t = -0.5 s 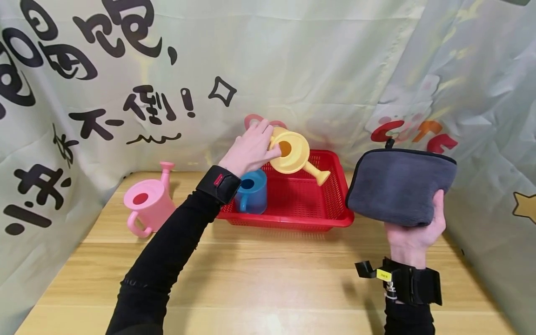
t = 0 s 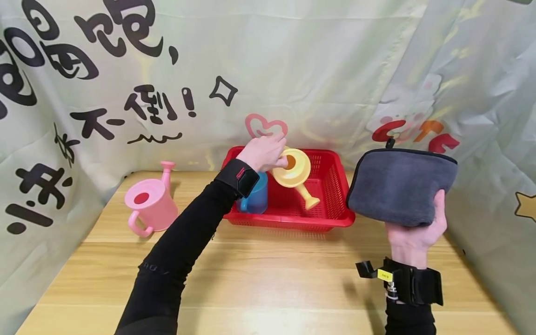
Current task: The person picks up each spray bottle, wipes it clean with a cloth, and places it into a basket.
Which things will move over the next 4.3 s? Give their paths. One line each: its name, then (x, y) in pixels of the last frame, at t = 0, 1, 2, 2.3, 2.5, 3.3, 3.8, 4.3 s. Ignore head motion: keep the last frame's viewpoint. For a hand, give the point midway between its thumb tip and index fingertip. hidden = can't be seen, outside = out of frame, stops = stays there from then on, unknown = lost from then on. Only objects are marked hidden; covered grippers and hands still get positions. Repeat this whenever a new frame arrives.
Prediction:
yellow watering can: (292, 169) (292, 181) (286, 189) (282, 183) stops
left hand: (284, 155) (297, 167) (306, 173) (301, 167) (278, 155) (134, 203) (147, 213) (146, 211)
right hand: (440, 180) (436, 179) (434, 179) (434, 179) stops

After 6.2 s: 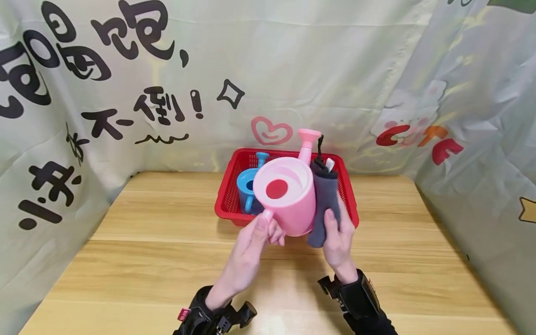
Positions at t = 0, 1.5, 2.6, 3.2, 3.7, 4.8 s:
pink watering can: (286, 195) (278, 202) (274, 194) (281, 204) (272, 191) (271, 190)
dark gray folded cloth: (325, 200) (309, 204) (311, 199) (312, 204) (308, 198) (307, 198)
left hand: (273, 229) (285, 236) (280, 231) (282, 235) (280, 229) (283, 226)
right hand: (336, 197) (307, 214) (292, 223) (314, 207) (288, 226) (286, 227)

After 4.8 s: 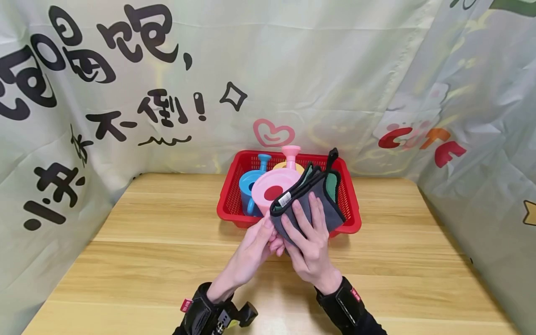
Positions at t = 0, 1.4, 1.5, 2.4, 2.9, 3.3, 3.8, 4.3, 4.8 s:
pink watering can: (274, 192) (273, 193) (274, 193) (279, 203) (276, 199) (280, 204) (273, 194) (280, 203) (273, 190)
right hand: (289, 229) (290, 229) (292, 228) (307, 223) (302, 225) (313, 216) unknown

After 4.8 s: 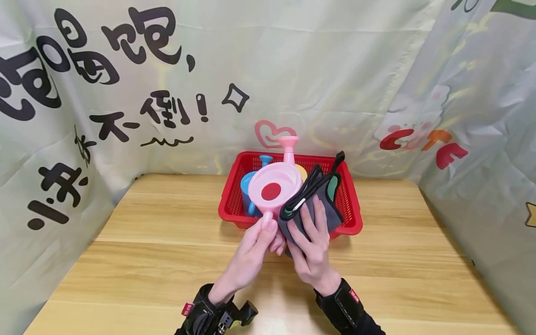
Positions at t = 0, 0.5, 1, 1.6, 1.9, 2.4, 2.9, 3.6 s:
pink watering can: (275, 191) (283, 200) (274, 191) (282, 202) (275, 193) (284, 204) (284, 197) (284, 202)
dark gray folded cloth: (312, 201) (316, 207) (312, 200) (314, 205) (311, 202) (315, 208) (321, 206) (332, 206)
left hand: (282, 235) (285, 240) (280, 236) (287, 239) (284, 235) (287, 241) (283, 239) (247, 221)
right hand: (295, 230) (320, 212) (296, 229) (313, 217) (292, 232) (319, 213) (329, 205) (339, 196)

